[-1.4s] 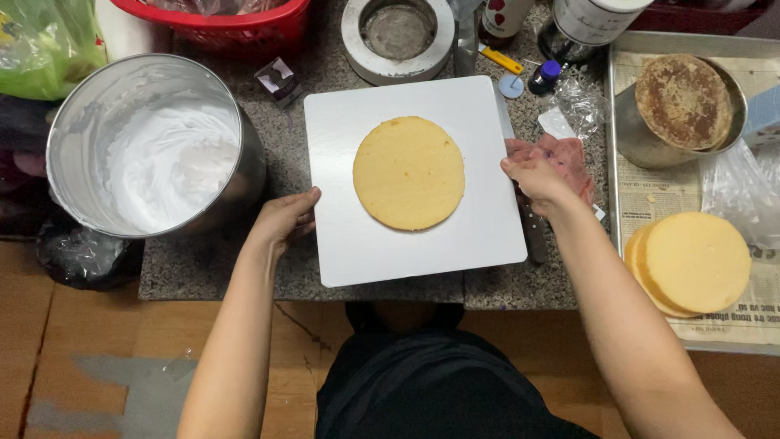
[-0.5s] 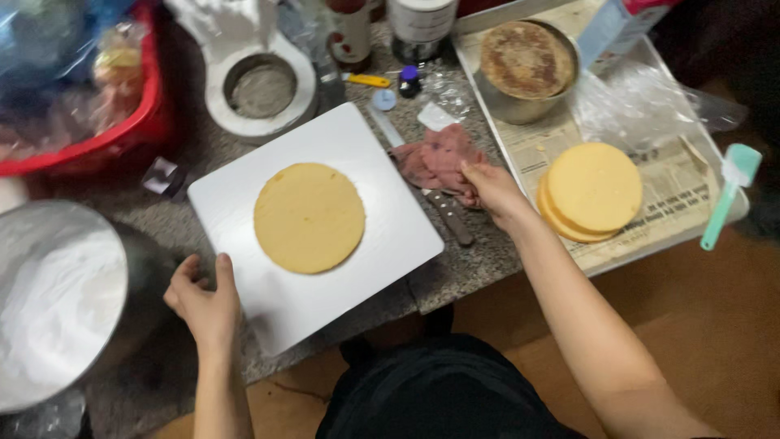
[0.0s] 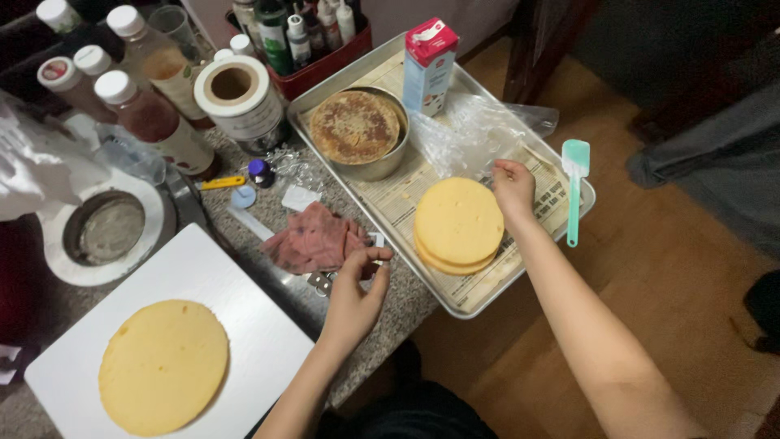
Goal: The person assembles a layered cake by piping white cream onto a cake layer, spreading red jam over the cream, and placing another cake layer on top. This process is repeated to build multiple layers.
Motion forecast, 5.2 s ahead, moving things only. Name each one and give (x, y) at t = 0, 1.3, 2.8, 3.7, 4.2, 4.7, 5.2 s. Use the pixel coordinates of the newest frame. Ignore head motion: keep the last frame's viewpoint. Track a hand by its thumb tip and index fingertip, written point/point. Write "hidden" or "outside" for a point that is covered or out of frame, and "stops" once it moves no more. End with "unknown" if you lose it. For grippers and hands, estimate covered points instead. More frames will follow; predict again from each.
clear plastic piping bag: (463, 140) (433, 353) outside outside outside outside hidden
left hand: (387, 268)/(387, 254) (449, 379)/(438, 318) outside unknown
right hand: (494, 166)/(494, 159) (457, 369)/(430, 345) outside outside outside outside (555, 206)/(575, 198)

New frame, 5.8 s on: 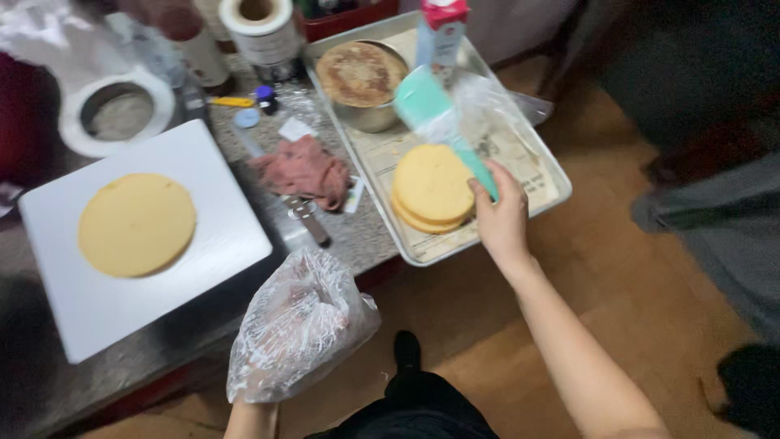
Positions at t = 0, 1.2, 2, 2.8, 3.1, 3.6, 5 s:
mint green spatula: (445, 128) outside outside outside outside outside outside
right hand: (472, 179)/(484, 160) outside outside outside outside outside outside

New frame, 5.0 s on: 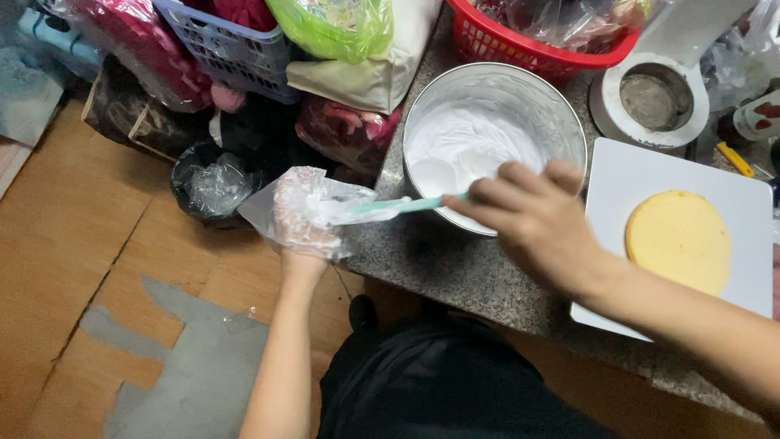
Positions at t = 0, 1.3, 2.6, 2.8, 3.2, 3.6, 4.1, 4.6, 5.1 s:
clear plastic piping bag: (307, 213) (365, 213) (403, 259) (503, 330) outside outside outside outside outside
mint green spatula: (396, 206) (496, 155) (509, 178) stops
left hand: (344, 221)/(319, 193) (393, 240)/(364, 180) (387, 278)/(395, 233) (467, 353)/(497, 304) outside outside outside (597, 438)/(574, 371) outside
right hand: (497, 211)/(455, 199) (559, 150)/(541, 142) (518, 234)/(496, 219) (582, 301)/(528, 279) outside outside outside outside outside

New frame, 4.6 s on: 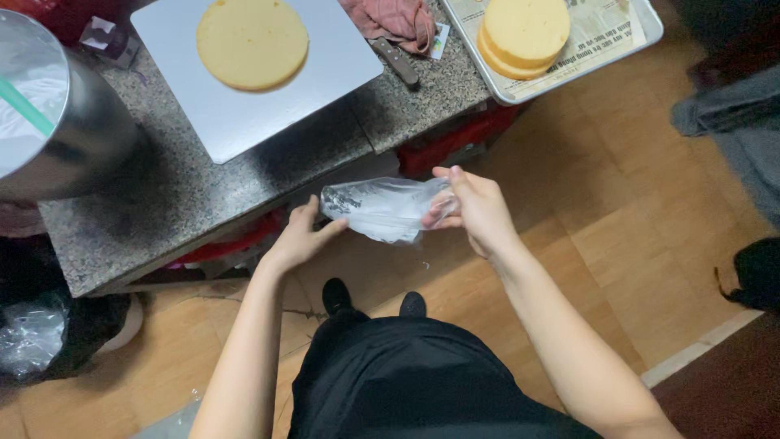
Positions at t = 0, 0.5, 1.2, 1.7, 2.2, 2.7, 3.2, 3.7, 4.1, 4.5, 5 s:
clear plastic piping bag: (388, 207) (452, 197) (437, 192) (446, 181) (412, 217) (436, 188) (419, 142) (337, 36) outside outside outside
left hand: (346, 223)/(311, 195) (446, 196)/(452, 185) (430, 186)/(431, 127) (412, 158)/(419, 176) (480, 181)/(439, 140) (609, 182)/(565, 202) (430, 175)/(370, 96) outside/(369, 4) (271, 33)/(327, 50) (312, 131)/(321, 139) (309, 134)/(311, 132)
right hand: (457, 168)/(436, 171) (444, 218)/(504, 141) (404, 193)/(400, 181) (418, 214)/(413, 173) (424, 197)/(426, 157) (489, 176)/(469, 145) (452, 118)/(424, 118) (329, 31)/outside outside outside outside

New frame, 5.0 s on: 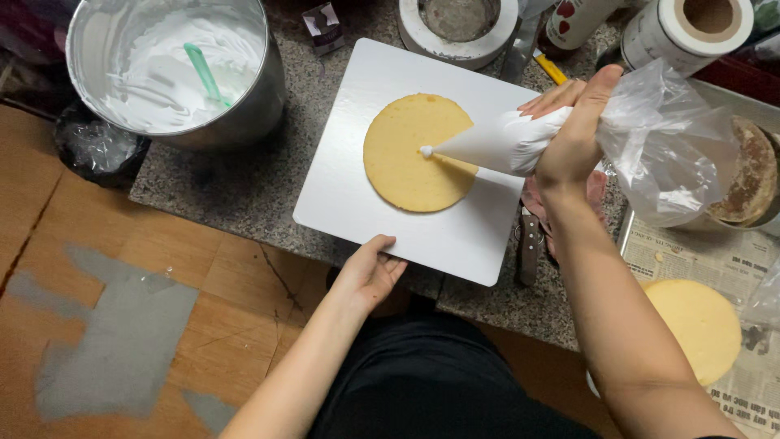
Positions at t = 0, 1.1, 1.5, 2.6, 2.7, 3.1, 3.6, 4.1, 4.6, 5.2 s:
clear plastic piping bag: (524, 139) (535, 162) (534, 161) (536, 165) (537, 166) (537, 169) (537, 171) stops
left hand: (391, 239)/(395, 235) (292, 224)/(331, 218) (286, 223)/(344, 218) (268, 225)/(320, 212) (268, 225)/(322, 212) (267, 228)/(319, 213) (288, 230)/(346, 226) (255, 230)/(299, 201) (268, 234)/(306, 208) (267, 229)/(307, 204)
right hand: (620, 76)/(555, 118) (641, 109)/(585, 145) (640, 105)/(586, 144) (640, 107)/(592, 143) (641, 107)/(593, 144) (641, 107)/(600, 145) (640, 108)/(600, 147) (640, 109)/(601, 150) (637, 110)/(598, 150) (633, 110)/(599, 148)

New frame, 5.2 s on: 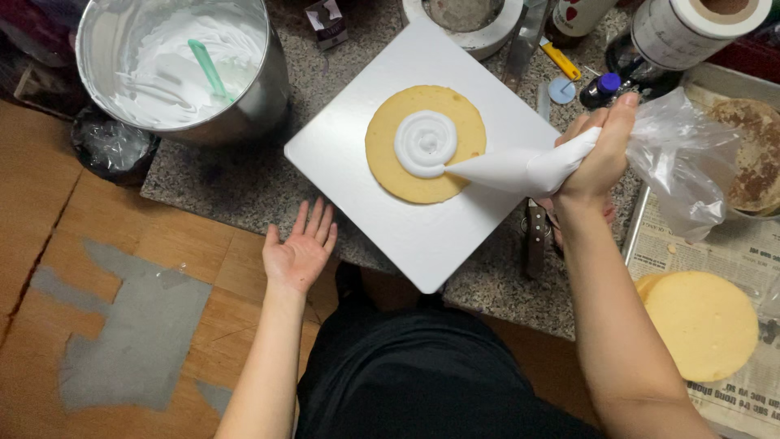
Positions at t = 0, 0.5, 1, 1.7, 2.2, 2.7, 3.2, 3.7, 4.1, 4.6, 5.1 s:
clear plastic piping bag: (536, 169) (538, 175) (539, 178) (543, 175) (666, 188) (602, 186) (585, 183) (542, 181) stops
left hand: (270, 223)/(308, 198) (271, 223)/(310, 200) (280, 218)/(327, 202) (276, 206)/(329, 189) (606, 254)/(651, 142) (707, 205)/(741, 142) (578, 234)/(561, 144) (323, 213)/(381, 229) (267, 211)/(326, 200) (283, 216)/(318, 203) (288, 219)/(322, 205)
right hand: (634, 99)/(599, 139) (640, 103)/(605, 144) (643, 105)/(603, 147) (643, 112)/(606, 150) (678, 134)/(628, 85) (686, 198)/(665, 145) (674, 175)/(633, 162) (634, 155)/(573, 176) (634, 151)/(578, 184) (631, 148)/(580, 183) (637, 143)/(589, 180)

